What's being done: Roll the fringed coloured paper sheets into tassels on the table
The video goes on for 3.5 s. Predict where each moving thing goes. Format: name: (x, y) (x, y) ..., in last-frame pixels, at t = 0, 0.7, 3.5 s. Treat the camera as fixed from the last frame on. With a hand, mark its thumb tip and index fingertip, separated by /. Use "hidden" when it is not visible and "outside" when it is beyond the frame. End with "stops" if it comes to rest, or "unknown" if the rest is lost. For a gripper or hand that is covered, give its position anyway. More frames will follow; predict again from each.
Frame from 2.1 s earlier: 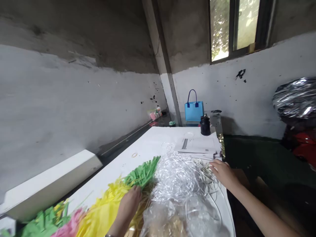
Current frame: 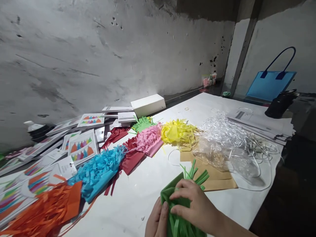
stack of green fringed paper: (182, 207) (182, 205) (199, 121)
left hand: (167, 201)/(172, 193) (168, 202)/(173, 193) (211, 162)/(212, 148)

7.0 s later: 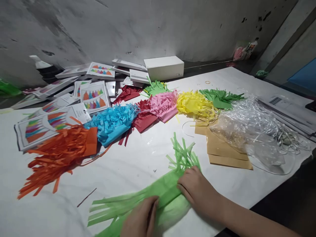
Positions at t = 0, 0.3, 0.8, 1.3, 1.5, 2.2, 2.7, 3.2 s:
left hand: (154, 200)/(157, 200) (154, 187)/(153, 199) (156, 200)/(161, 191) (152, 202)/(153, 203) (151, 195)/(151, 202) (156, 199)/(161, 202) (152, 196)/(154, 200) (159, 196)/(163, 198)
right hand: (180, 185)/(182, 192) (178, 174)/(175, 176) (173, 191)/(172, 193) (175, 180)/(179, 184) (171, 173)/(176, 175) (175, 192)/(177, 196) (180, 176)/(181, 179) (168, 191)/(171, 196)

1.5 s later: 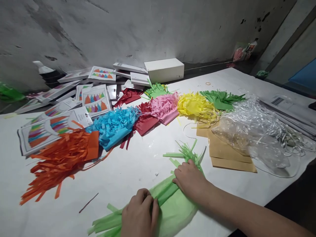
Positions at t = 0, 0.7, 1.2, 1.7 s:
left hand: (154, 199)/(154, 207) (158, 204)/(164, 207) (155, 201)/(157, 204) (161, 200)/(166, 203)
right hand: (173, 176)/(178, 179) (177, 197)/(180, 201) (182, 180)/(183, 183) (171, 195)/(174, 200)

